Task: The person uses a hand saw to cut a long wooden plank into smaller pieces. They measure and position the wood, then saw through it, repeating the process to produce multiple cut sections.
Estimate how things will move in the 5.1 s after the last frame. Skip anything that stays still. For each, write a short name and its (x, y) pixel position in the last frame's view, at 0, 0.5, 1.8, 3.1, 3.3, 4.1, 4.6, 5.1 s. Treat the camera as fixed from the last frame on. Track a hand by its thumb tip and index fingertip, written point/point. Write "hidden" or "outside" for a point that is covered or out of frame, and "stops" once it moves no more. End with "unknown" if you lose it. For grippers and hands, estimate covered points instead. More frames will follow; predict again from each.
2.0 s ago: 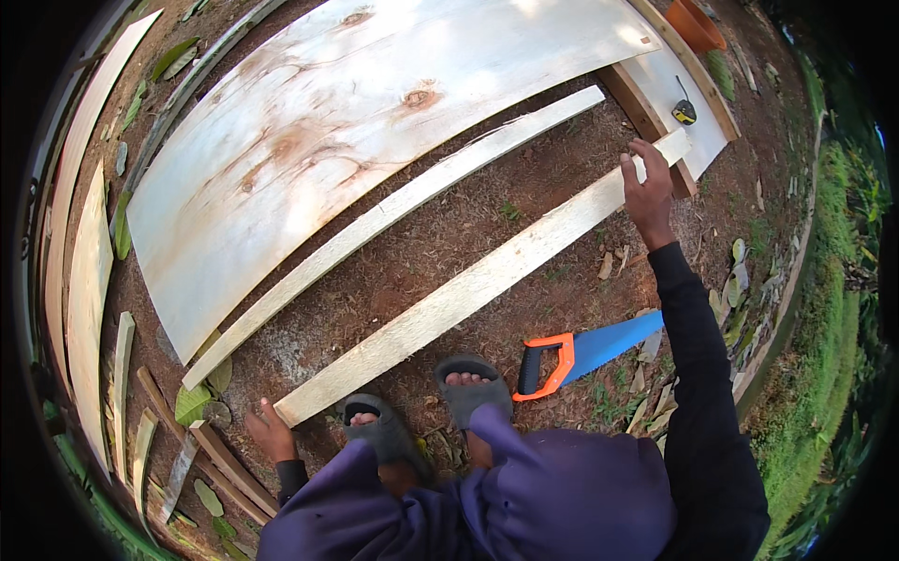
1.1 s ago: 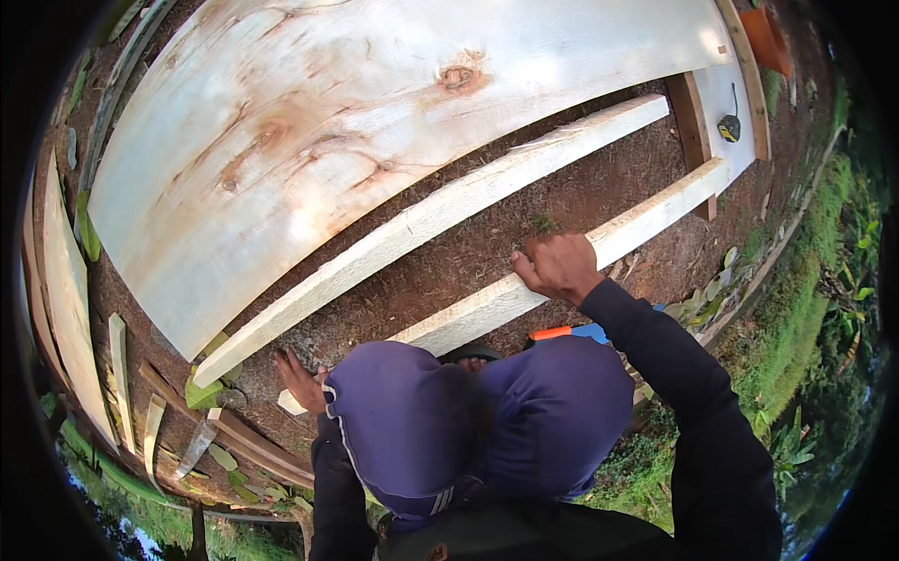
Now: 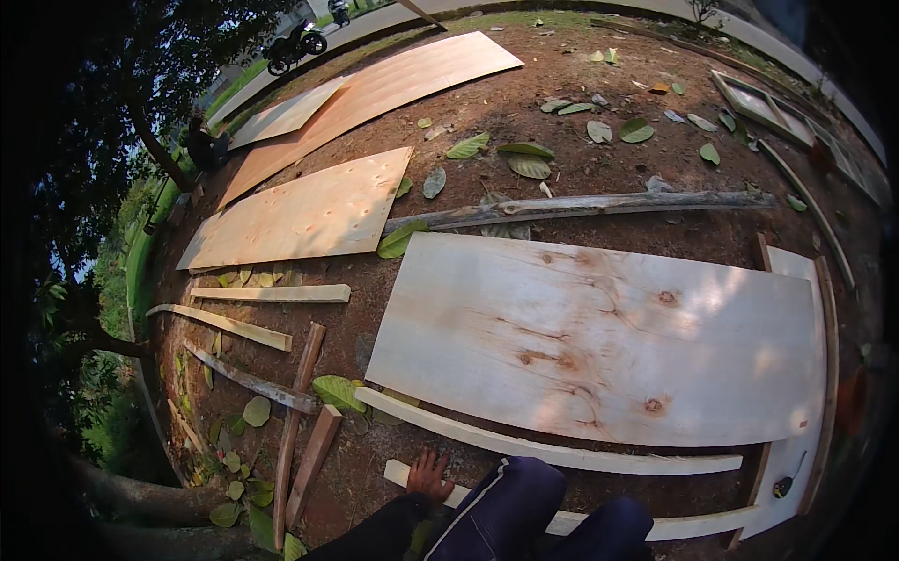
long pale wooden plank with bark patch: (565, 523) (571, 515) (583, 525) (568, 476) (587, 447) (635, 482) (638, 463) (635, 462)
blue hand saw with orange handle: outside outside outside outside outside (646, 512) (635, 517) (628, 517)
left hand: (454, 474)/(446, 448) (454, 467)/(445, 444) (360, 437)/(364, 441) (386, 415)/(390, 402) (422, 378)/(429, 368) (603, 472)/(612, 448) (645, 462)/(635, 435) (644, 458)/(629, 437)
right hand: (618, 498)/(622, 508) (621, 498)/(624, 508) (641, 535)/(639, 534) outside outside (605, 552)/(626, 544) (593, 549)/(619, 537) (587, 556)/(610, 540)

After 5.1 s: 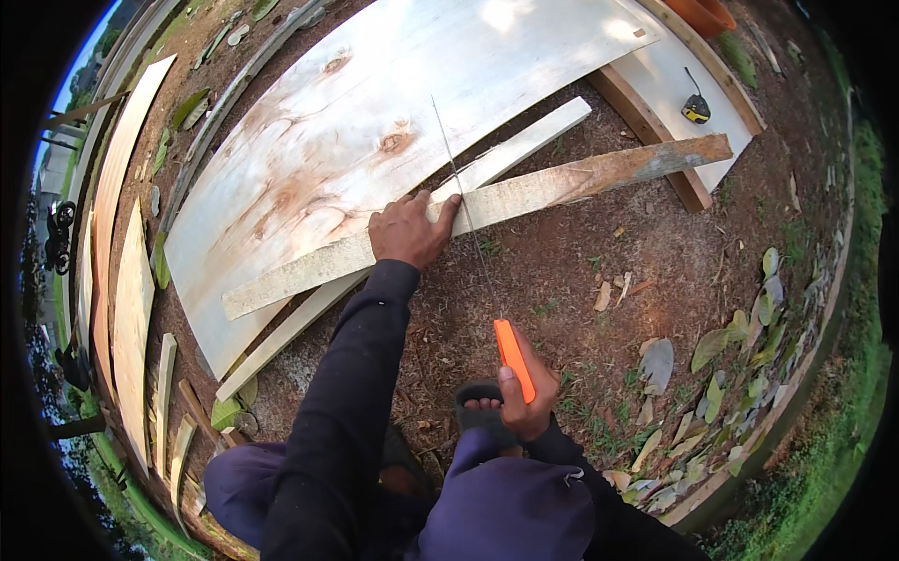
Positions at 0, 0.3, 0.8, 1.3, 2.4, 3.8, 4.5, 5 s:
blue hand saw with orange handle: (486, 273) (484, 268) (490, 275) (480, 241) (482, 240) (475, 221) (456, 172) (702, 325)
left hand: (453, 202)/(424, 201) (451, 202)/(424, 199) (451, 203)/(424, 198) (446, 190)/(426, 208) (435, 187)/(427, 214) (427, 180)/(418, 204) (430, 178)/(419, 202) (447, 212)/(415, 196)
right hand: (504, 364)/(514, 321) (505, 353)/(512, 309) (516, 356)/(522, 313) (502, 325)/(511, 283) (506, 315)/(512, 275) (507, 305)/(509, 270) (488, 247)/(492, 212) (659, 357)/(691, 343)

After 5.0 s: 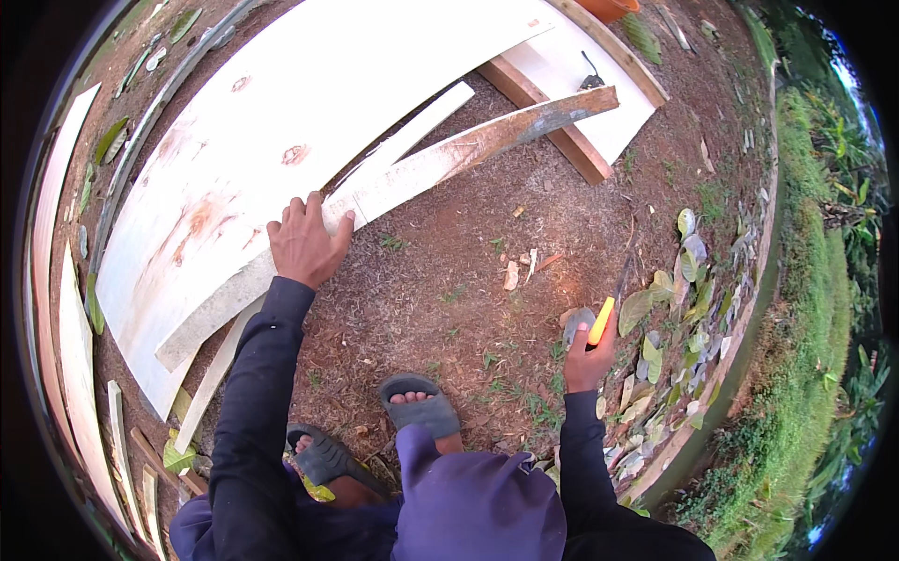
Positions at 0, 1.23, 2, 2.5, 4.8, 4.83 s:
long pale wooden plank with bark patch: (360, 206) (431, 230) (512, 137) (512, 137) (450, 158) (447, 158)
blue hand saw with orange handle: (618, 288) (607, 265) stops
left hand: (344, 215)/(314, 204) (354, 330)/(321, 286) (341, 218)/(317, 161) (347, 225)/(340, 173) (354, 240)/(358, 182) (354, 240)/(359, 183)
right hand: (579, 325)/(610, 306) (480, 187)/(520, 172) (474, 152)/(496, 126) (466, 174)/(517, 182) (539, 159)/(561, 173) (540, 152)/(567, 165)

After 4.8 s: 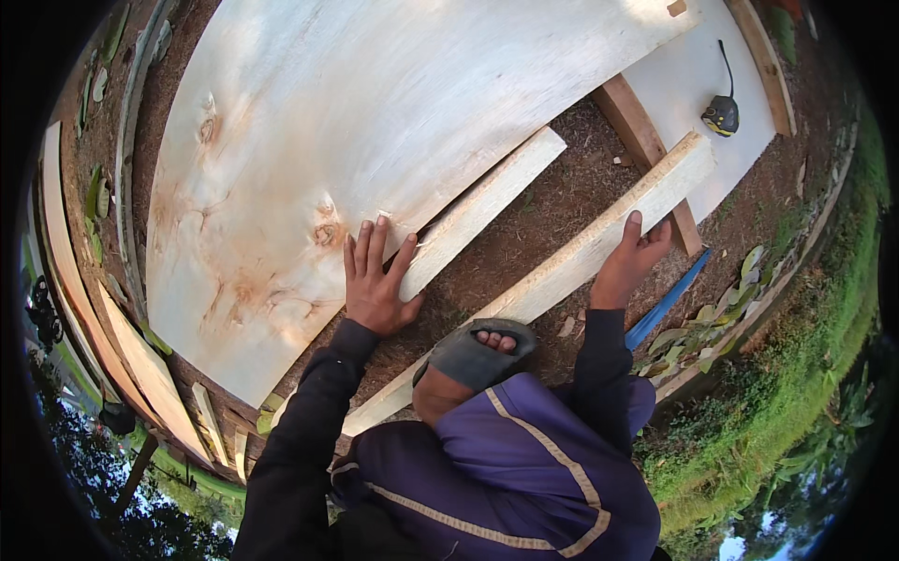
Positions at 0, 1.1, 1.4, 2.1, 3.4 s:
long pale wooden plank with bark patch: (523, 303) (496, 307) (494, 308) (520, 283) (460, 314)
left hand: (416, 290)/(412, 237) (424, 301)/(425, 237) (424, 303)/(425, 240) (423, 299)/(421, 237) (415, 309)/(375, 289)
right hand: (635, 214)/(660, 216) (639, 190)/(686, 195) (640, 196)/(687, 197) (635, 196)/(682, 200) (615, 121)/(659, 144)

